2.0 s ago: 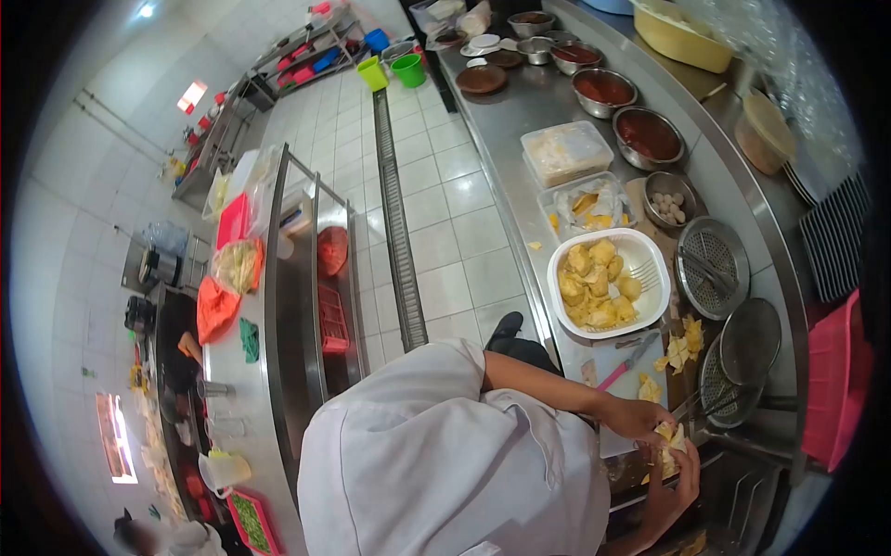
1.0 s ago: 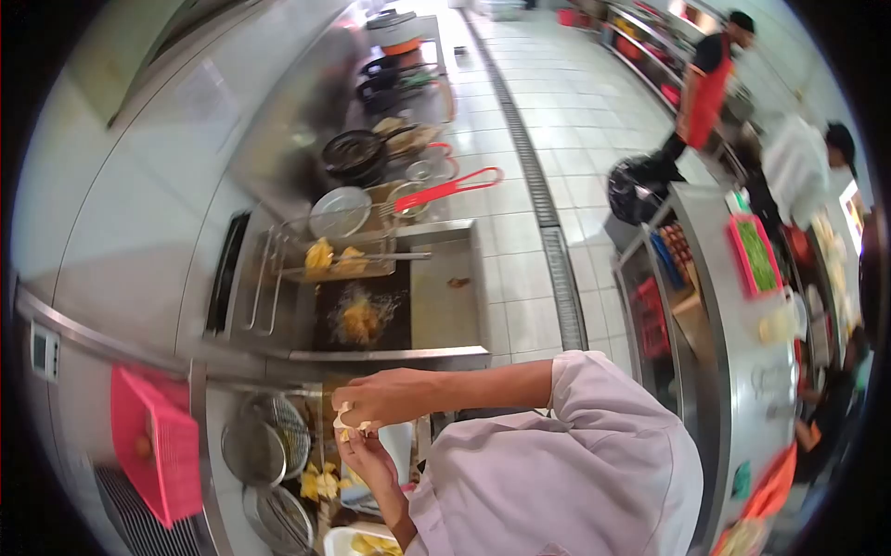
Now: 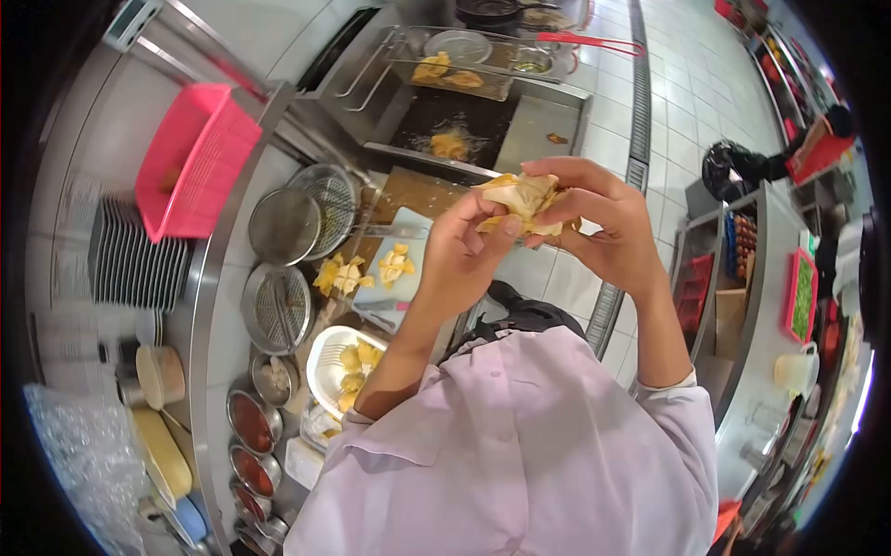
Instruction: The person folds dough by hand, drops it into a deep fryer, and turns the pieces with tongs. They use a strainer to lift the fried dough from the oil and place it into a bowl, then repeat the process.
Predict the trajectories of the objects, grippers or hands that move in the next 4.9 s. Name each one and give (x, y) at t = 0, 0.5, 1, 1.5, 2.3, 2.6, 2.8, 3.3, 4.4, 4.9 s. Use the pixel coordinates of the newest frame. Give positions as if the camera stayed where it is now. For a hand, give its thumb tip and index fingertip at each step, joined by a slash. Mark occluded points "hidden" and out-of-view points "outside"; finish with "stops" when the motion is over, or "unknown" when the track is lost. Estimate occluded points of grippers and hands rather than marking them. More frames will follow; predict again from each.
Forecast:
folded yellow dough piece: (521, 202) (419, 228) (423, 214) (425, 231) (441, 231) (454, 228) (452, 221) (443, 142) (437, 148) (437, 148)
long steel tongs: hidden hidden hidden (337, 206) (337, 206) (337, 206) (337, 206) (337, 206) (332, 195) (467, 156)
left hand: (517, 219)/(521, 203) (423, 247)/(416, 220) (417, 241)/(395, 219) (395, 231)/(391, 206) (421, 231)/(413, 226) (444, 231)/(436, 235) (447, 230)/(439, 235) (418, 204)/(422, 207) (381, 286)/(377, 283) (289, 325)/(279, 330)
right hand: (538, 238)/(551, 220) (441, 252)/(440, 241) (423, 231)/(418, 167) (469, 216)/(451, 193) (467, 187)/(468, 178) (455, 228)/(455, 191) (454, 220)/(450, 191) (451, 141)/(445, 125) (352, 210)/(343, 199) (497, 160)/(501, 167)

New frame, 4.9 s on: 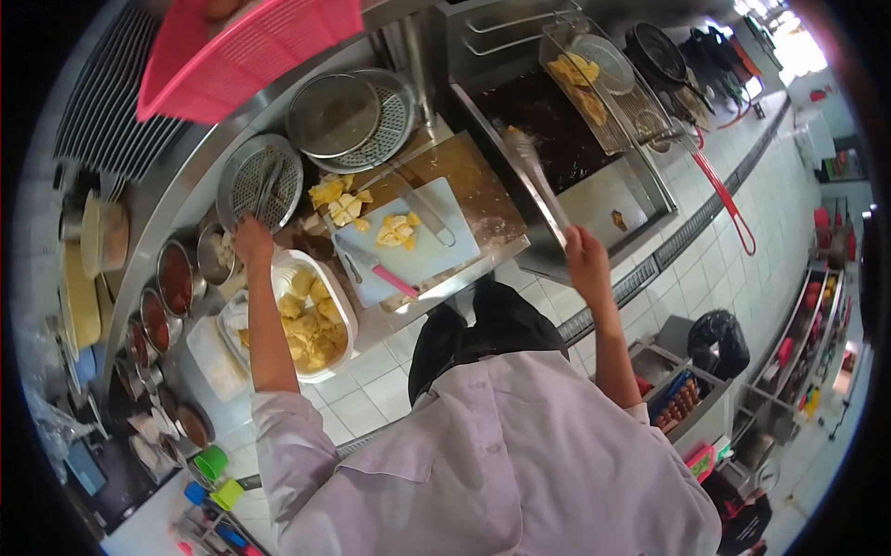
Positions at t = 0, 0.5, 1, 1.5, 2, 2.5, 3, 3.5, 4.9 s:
folded yellow dough piece: (517, 140) (517, 140) (525, 143) (546, 148) (562, 150) (571, 155) (581, 156) (583, 157) (580, 141)
golden fried dough piece: (522, 145) (522, 145) (522, 145) (522, 145) (522, 145) (522, 145) (554, 115) (552, 114) (548, 109)
long steel tongs: (544, 192) (556, 170) (567, 168) (585, 176) (597, 184) (603, 188) (606, 190) (621, 187) (588, 163)
steel tongs with perforated tips: (266, 188) (325, 182) (504, 124) (516, 134) (546, 138) (547, 135) hidden hidden (539, 159)
left hand: (261, 217)/(249, 215) (318, 212)/(311, 212) (493, 125)/(478, 126) (521, 127)/(496, 127) (541, 136)/(527, 149) (547, 136)/(527, 148) (570, 139)/(552, 145) (535, 140)/(532, 135) (541, 171)/(520, 191)
right hand: (568, 229)/(564, 232) (576, 183)/(579, 192) (593, 183)/(588, 189) (609, 193)/(604, 200) (619, 202)/(615, 209) (624, 207)/(620, 219) (629, 209)/(624, 216) (645, 206)/(643, 211) (600, 185)/(604, 179)

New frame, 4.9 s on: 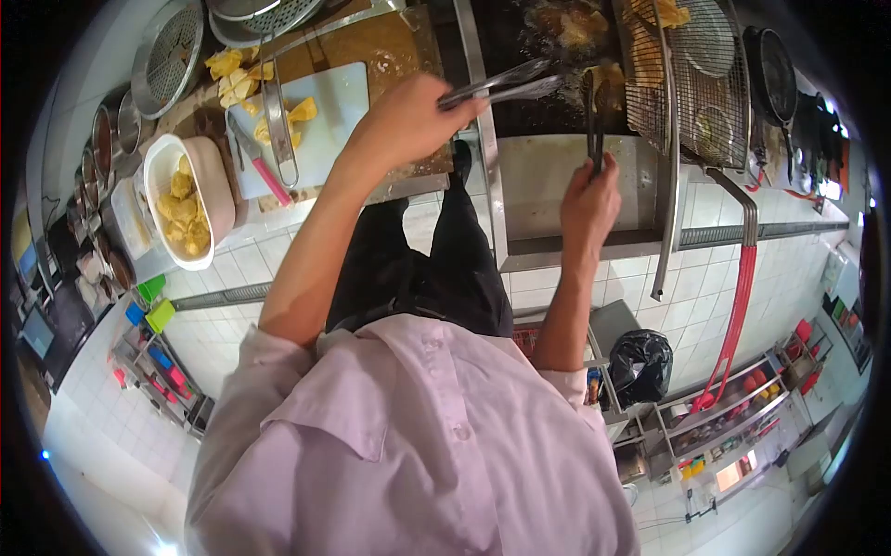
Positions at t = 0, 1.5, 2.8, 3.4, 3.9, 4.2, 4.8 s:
folded yellow dough piece: (606, 86) (575, 113) (531, 68) (524, 75) (526, 67) (538, 66) (553, 77)
long steel tongs: (594, 122) (578, 167) (562, 135) (556, 146) (551, 143) (554, 145) (564, 150)
steel tongs with perforated tips: (501, 85) (470, 106) (437, 76) (431, 97) (428, 105) (437, 105) (505, 84)
left hand: (484, 108)/(443, 121) (446, 135)/(420, 151) (418, 108)/(378, 132) (408, 127)/(370, 156) (404, 138)/(380, 157) (415, 136)/(377, 162) (476, 113)/(445, 103)
right hand: (590, 163)/(603, 157) (585, 224)/(598, 202) (574, 161)/(567, 169) (580, 171)/(567, 188) (569, 189)/(559, 192) (572, 198)/(561, 194) (580, 204)/(576, 198)

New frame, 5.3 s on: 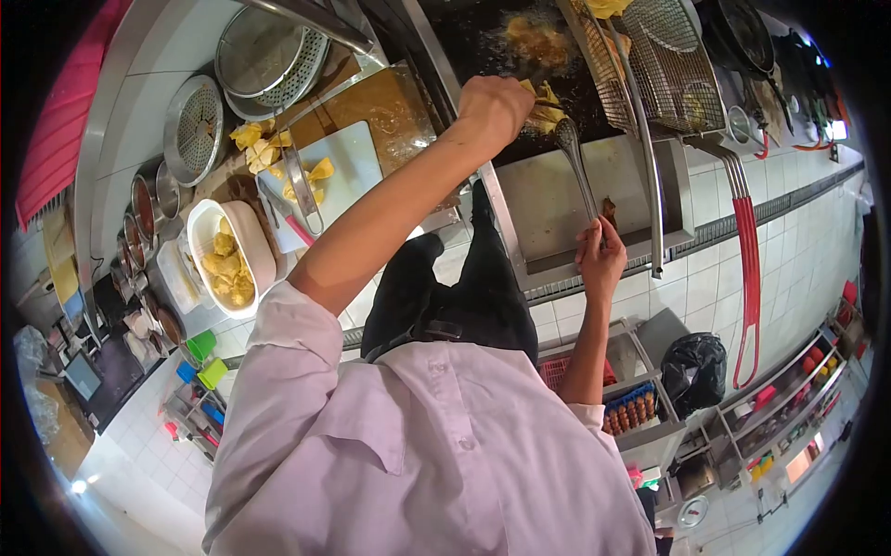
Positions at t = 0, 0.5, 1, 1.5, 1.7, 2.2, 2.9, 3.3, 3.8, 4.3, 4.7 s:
folded yellow dough piece: (543, 108) (568, 122) (575, 117) (584, 116) (585, 115) (574, 109) (541, 122) stops
golden fried dough piece: (536, 39) (536, 39) (536, 39) (536, 39) (536, 39) (536, 39) (536, 39) (536, 39) (543, 52) (548, 62) (552, 58)
long steel tongs: (579, 171) (599, 182) (615, 174) (627, 173) (628, 173) (643, 170) (583, 98) (563, 82) (538, 80) (516, 70) (551, 84)
steel tongs with perforated tips: hidden hidden hidden hidden hidden hidden (436, 150) (419, 166) (425, 178) (412, 184) (413, 184)
left hand: (521, 119)/(507, 110) (536, 115)/(538, 113) (521, 119)/(528, 117) (525, 115)/(529, 116) (535, 113)/(539, 115) (515, 115)/(516, 115) (420, 182)/(402, 171) (403, 201)/(387, 195) (411, 213)/(394, 206) (397, 221)/(382, 215) (397, 218)/(383, 213)
right hand: (596, 220)/(591, 217) (610, 232)/(605, 227) (630, 219)/(623, 219) (641, 219)/(632, 216) (638, 219)/(632, 217) (650, 203)/(644, 203) (589, 123)/(588, 135) (575, 117)/(573, 126) (545, 108)/(558, 113) (530, 103)/(540, 106) (556, 115)/(568, 120)

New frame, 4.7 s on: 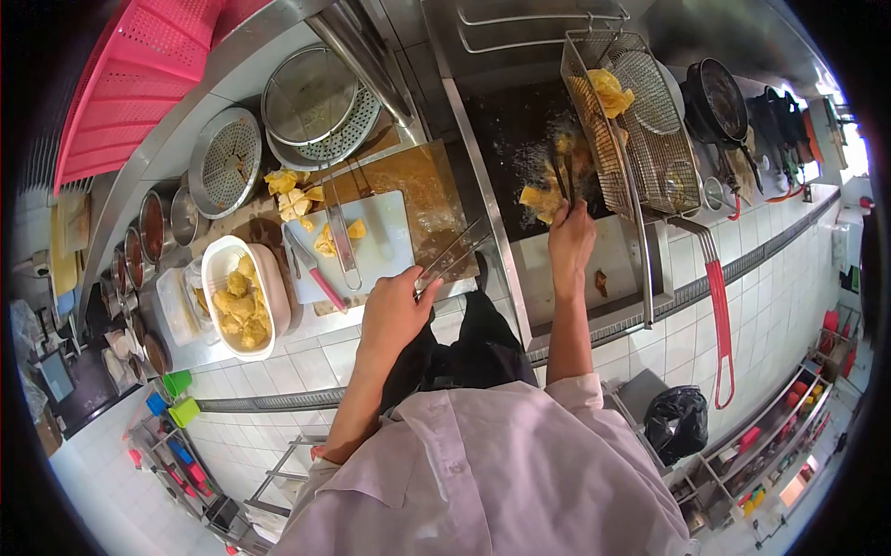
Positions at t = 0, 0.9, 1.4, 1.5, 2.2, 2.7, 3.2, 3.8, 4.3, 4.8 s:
golden fried dough piece: (567, 152) (571, 158) (577, 174) (581, 174) (558, 171) (534, 168) stops
long steel tongs: (564, 174) (567, 198) (607, 249) (610, 253) (575, 242) (573, 210) (569, 210) (571, 212) (566, 196) (542, 184)
steel tongs with perforated tips: (452, 254) (486, 205) (572, 155) (575, 155) (538, 182) (488, 201) (485, 203) (488, 198) (489, 199) (483, 182)
left hand: (438, 283)/(423, 277) (474, 235)/(457, 236) (568, 156)/(553, 172) (574, 153)/(565, 169) (531, 193)/(530, 226) (483, 225)/(489, 258) (479, 225)/(487, 259) (482, 219)/(488, 255) (481, 225)/(485, 260) (464, 213)/(471, 244)
right hand: (567, 201)/(574, 205) (575, 244)/(574, 243) (611, 295)/(602, 293) (613, 300)/(605, 298) (588, 274)/(569, 273) (576, 217)/(563, 216) (575, 204)/(565, 204) (580, 216)/(563, 220) (572, 198)/(563, 202) (554, 212)/(541, 222)

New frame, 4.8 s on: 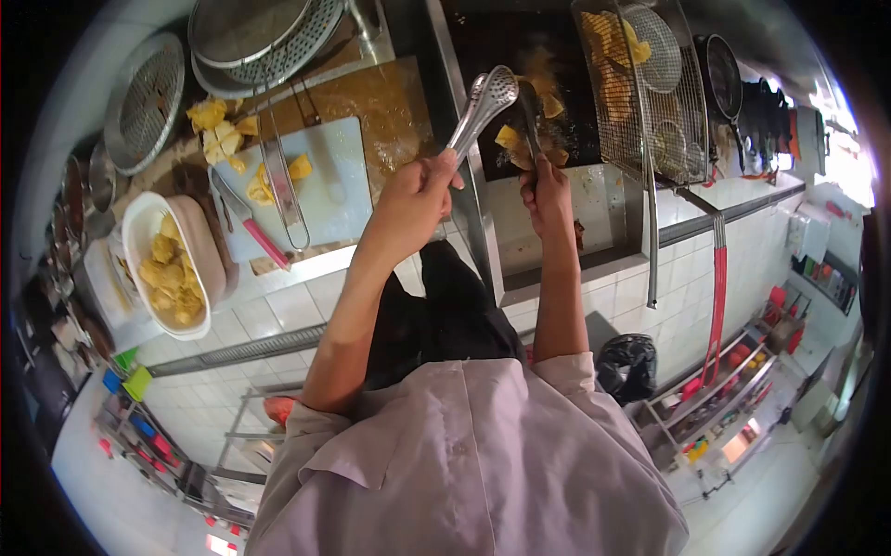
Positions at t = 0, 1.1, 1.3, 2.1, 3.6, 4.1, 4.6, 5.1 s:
golden fried dough piece: (540, 83) (540, 83) (540, 83) (552, 96) (570, 97) stops
long steel tongs: (532, 122) (566, 128) (566, 133) (580, 145) (558, 126) (571, 192) (555, 206) (541, 168)
steel tongs with perforated tips: (479, 114) (462, 111) (457, 107) (512, 76) (506, 149) (463, 165) (440, 163) (451, 161)
left hand: (452, 152)/(455, 191) (429, 153)/(428, 194) (428, 148)/(423, 187) (515, 75)/(497, 98) (471, 203)/(486, 235) (423, 221)/(442, 250) (395, 219)/(408, 250) (405, 214)/(414, 243)
right hand: (543, 155)/(526, 165) (573, 165)/(563, 175) (574, 173)/(564, 184) (584, 186)/(579, 191) (565, 161)/(571, 166) (567, 231)/(572, 238) (549, 249)/(557, 255) (539, 214)/(525, 218)

